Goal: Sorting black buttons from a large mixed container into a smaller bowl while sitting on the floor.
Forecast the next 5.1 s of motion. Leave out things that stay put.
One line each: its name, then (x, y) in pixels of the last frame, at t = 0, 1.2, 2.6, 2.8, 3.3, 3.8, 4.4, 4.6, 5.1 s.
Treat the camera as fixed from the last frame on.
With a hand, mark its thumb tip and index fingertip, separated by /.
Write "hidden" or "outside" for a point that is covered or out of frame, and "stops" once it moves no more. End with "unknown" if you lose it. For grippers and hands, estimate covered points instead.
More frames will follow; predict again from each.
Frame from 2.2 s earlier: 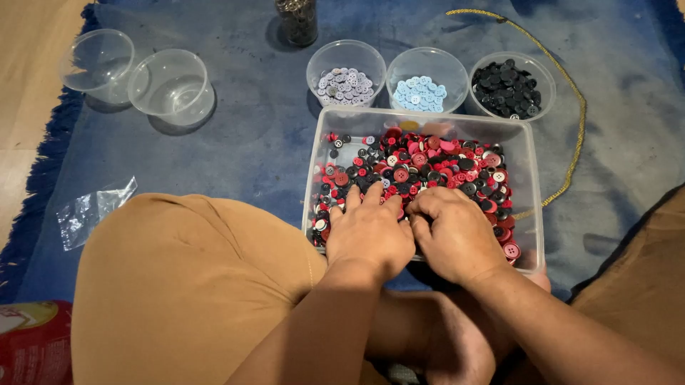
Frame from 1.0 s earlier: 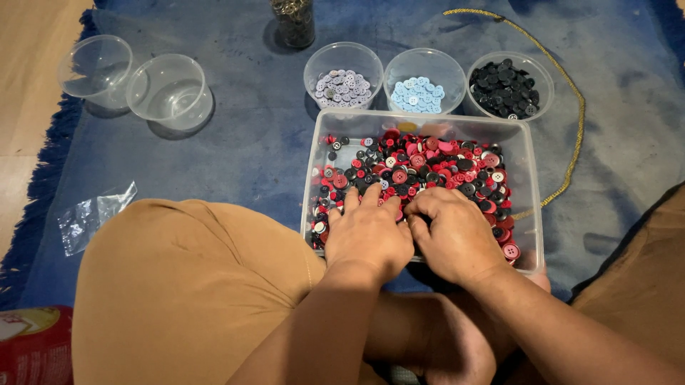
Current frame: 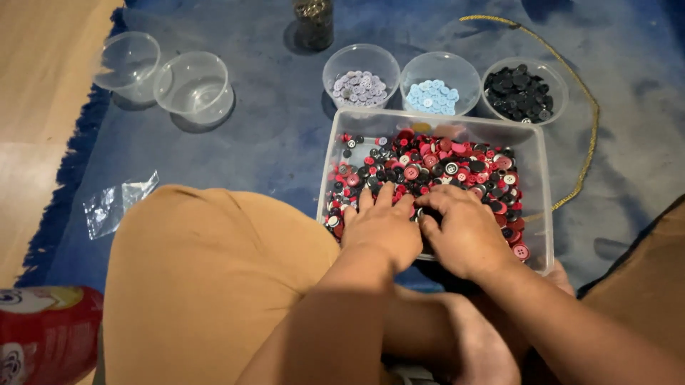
left hand: (408, 222)/(407, 198) (415, 223)/(407, 195) (398, 234)/(393, 237) (384, 239)/(390, 246) (379, 232)/(381, 237) (395, 210)/(401, 201) (393, 195)/(393, 188) (391, 190)/(390, 186) (386, 218)/(382, 185)
right hand: (426, 220)/(420, 203) (426, 224)/(419, 209) (493, 188)/(487, 187) (480, 219)/(470, 203) (486, 189)/(489, 194) (459, 186)/(454, 176) (427, 213)/(425, 209) (434, 194)/(428, 191) (409, 237)/(407, 236)

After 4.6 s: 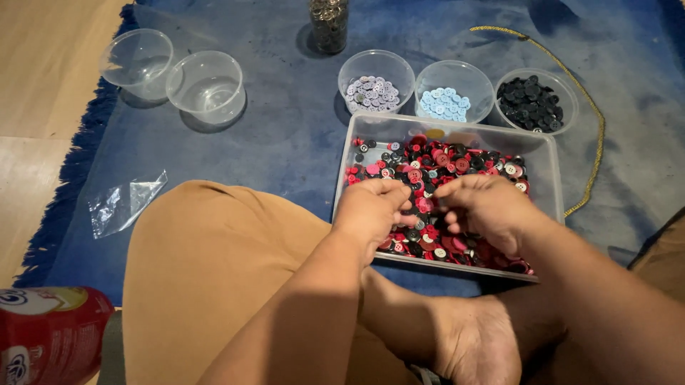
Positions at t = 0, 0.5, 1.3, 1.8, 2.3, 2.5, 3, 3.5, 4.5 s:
left hand: (405, 191)/(401, 188) (395, 219)/(391, 187) (398, 218)/(394, 188) (399, 214)/(393, 186) (401, 203)/(389, 185) (409, 197)/(405, 198) (411, 199)/(403, 191) (410, 203)/(402, 195) (416, 202)/(418, 202)
right hand: (445, 197)/(438, 194) (418, 239)/(416, 238) (424, 240)/(424, 239) (418, 214)/(422, 220) (407, 221)/(411, 220) (414, 213)/(416, 208) (425, 208)/(413, 193) (420, 215)/(410, 199) (429, 203)/(425, 188)

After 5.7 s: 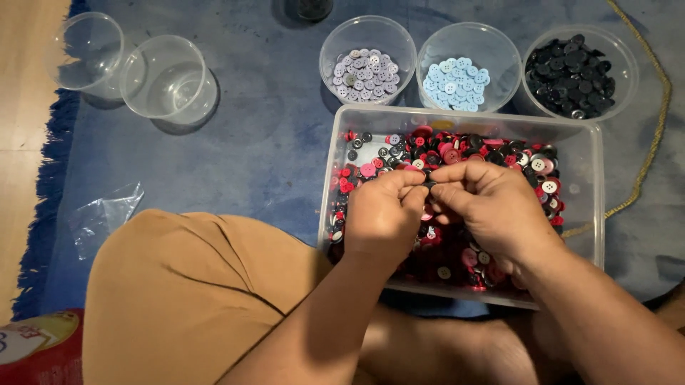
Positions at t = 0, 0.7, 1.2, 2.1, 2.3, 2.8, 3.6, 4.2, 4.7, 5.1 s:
black button: (429, 183) hidden hidden (534, 141) (552, 144) hidden hidden hidden hidden hidden
left hand: (423, 196)/(424, 185) (413, 193)/(418, 191) (405, 208)/(404, 218) (398, 213)/(399, 222) (400, 214)/(405, 221) (407, 218)/(414, 219) (411, 223)/(412, 214) stops
right hand: (439, 192)/(432, 178) (426, 202)/(416, 190) (407, 197)/(403, 189) (542, 143)/(536, 140) (559, 143)/(558, 138) (550, 137)/(547, 136) (527, 172)/(521, 175) (504, 214)/(503, 197) (591, 102)/(597, 97) (478, 189)/(478, 168)

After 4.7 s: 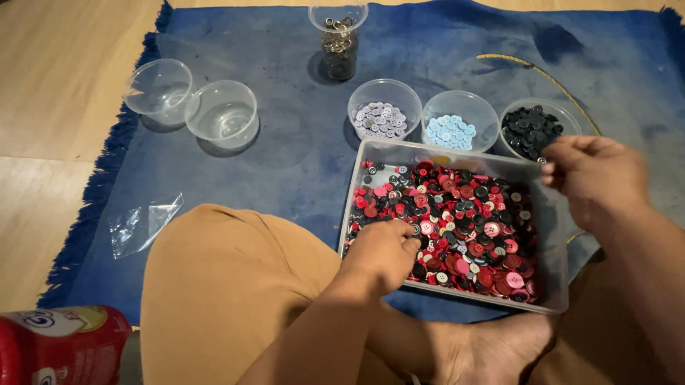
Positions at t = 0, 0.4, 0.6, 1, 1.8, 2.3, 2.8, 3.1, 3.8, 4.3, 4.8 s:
left hand: (411, 244)/(409, 235) (411, 243)/(409, 235) (413, 243)/(411, 236) (415, 251)/(420, 235) (420, 258)/(414, 251) (424, 257)/(418, 247) (420, 257)/(413, 250) (419, 255)/(412, 248) (418, 255)/(410, 248) (419, 253)/(414, 248) (416, 242)/(416, 243)
right hand: (554, 149)/(558, 145) (466, 216)/(465, 199) (451, 230)/(448, 227) (471, 207)/(461, 205) (503, 182)/(499, 179) (449, 209)/(448, 200) (460, 212)/(457, 206) (470, 199)/(463, 202) (508, 178)/(509, 171) (439, 236)/(436, 233) (434, 231)/(433, 229)

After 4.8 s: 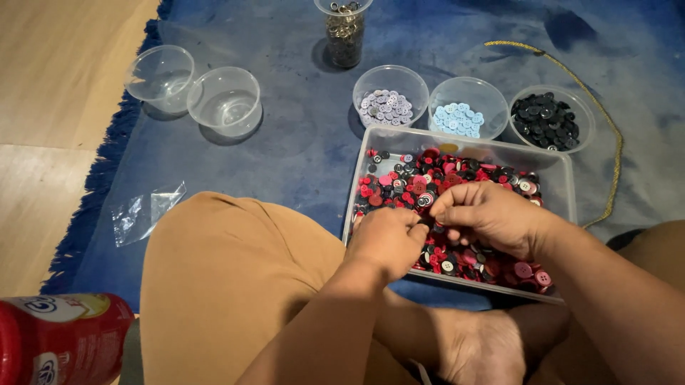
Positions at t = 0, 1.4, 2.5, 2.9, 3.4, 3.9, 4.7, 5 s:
left hand: (419, 231)/(419, 233) (423, 229)/(415, 228) (432, 248)/(420, 232) stops
right hand: (439, 220)/(437, 218) (497, 219)/(486, 213) (455, 220)/(457, 219) (469, 200)/(469, 202) (468, 209)/(470, 213) (566, 146)/(562, 126) (495, 202)/(496, 198) (494, 187)/(499, 206)

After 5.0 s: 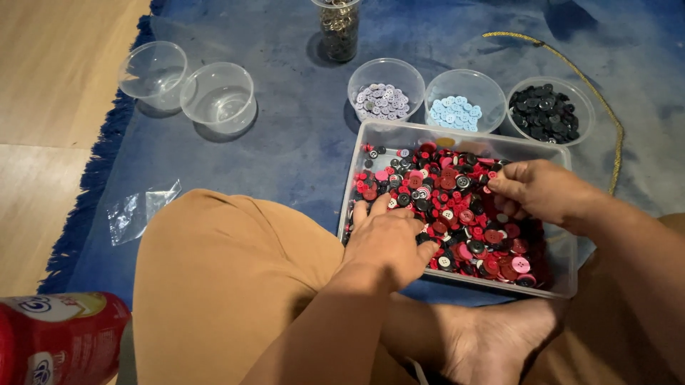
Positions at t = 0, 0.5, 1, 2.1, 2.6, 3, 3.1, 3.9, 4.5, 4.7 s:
right hand: (493, 183)/(498, 202) (502, 190)/(498, 190) (573, 129)/(575, 147) (480, 200)/(479, 188) (485, 214)/(481, 218) (562, 132)/(564, 119) (551, 138)/(550, 133) (505, 189)/(510, 192) (492, 229)/(490, 222) (484, 238)/(482, 231)

